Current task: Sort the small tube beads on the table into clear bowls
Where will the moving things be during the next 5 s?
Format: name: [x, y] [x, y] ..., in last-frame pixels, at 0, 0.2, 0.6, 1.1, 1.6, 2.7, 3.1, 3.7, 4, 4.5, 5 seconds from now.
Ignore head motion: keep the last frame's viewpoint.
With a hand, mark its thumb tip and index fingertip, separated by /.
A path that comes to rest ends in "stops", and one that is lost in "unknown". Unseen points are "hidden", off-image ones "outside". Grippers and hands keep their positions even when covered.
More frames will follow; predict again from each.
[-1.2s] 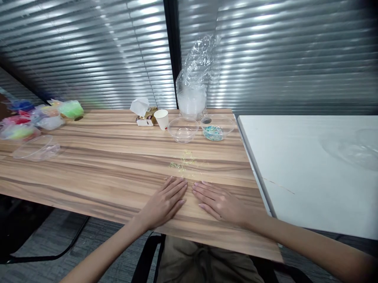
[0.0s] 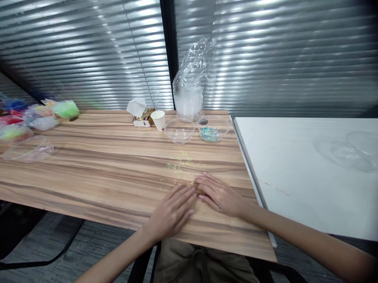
left hand: [191, 211]/[198, 195] [174, 201]/[182, 185] [175, 200]/[182, 185] [199, 216]/[206, 198] [197, 207]/[205, 191] [189, 195]/[190, 178] stops
right hand: [201, 197]/[195, 188] [206, 200]/[200, 195] [198, 191]/[192, 179] [200, 192]/[193, 183] [203, 190]/[195, 177] [204, 193]/[195, 184] stops

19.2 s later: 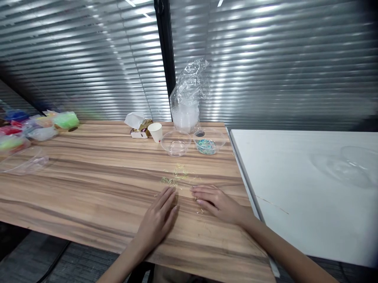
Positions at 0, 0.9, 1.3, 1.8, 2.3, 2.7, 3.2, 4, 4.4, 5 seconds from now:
left hand: [175, 208]/[180, 194] [157, 209]/[156, 190] [172, 217]/[169, 192] [159, 214]/[155, 189] [180, 217]/[177, 192] [177, 222]/[182, 201] [168, 191]/[172, 178] [167, 197]/[172, 183] [160, 193]/[170, 188] [164, 194]/[173, 182]
right hand: [198, 202]/[189, 197] [198, 203]/[189, 197] [198, 202]/[189, 197] [198, 202]/[189, 197] [198, 203]/[189, 196] [198, 203]/[189, 197] [198, 203]/[189, 198] [198, 202]/[189, 197] [199, 205]/[189, 198] [180, 204]/[174, 185]

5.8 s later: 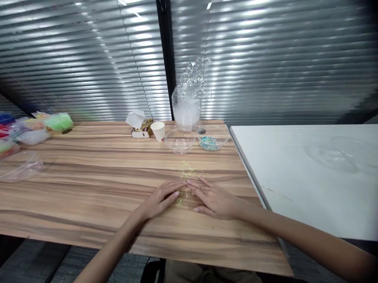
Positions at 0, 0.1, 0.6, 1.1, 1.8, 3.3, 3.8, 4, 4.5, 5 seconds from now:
small yellow tube beads: [184, 189] [183, 192] [189, 189] [191, 187] [194, 187] [181, 192] [181, 193] [181, 194] [181, 194] [181, 197]
left hand: [179, 195]/[187, 185] [179, 196]/[187, 187] [182, 204]/[192, 192] [190, 216]/[202, 201] [186, 207]/[197, 196] [175, 173]/[186, 166] [170, 173]/[184, 165] [171, 172]/[184, 165] [171, 171]/[183, 164] [178, 172]/[187, 165]
right hand: [194, 214]/[185, 188] [192, 222]/[183, 194] [234, 209]/[224, 187] [227, 216]/[216, 192] [212, 195]/[211, 196] [187, 191]/[181, 177] [187, 199]/[179, 184] [196, 202]/[186, 189] [186, 202]/[180, 185] [230, 207]/[217, 188]

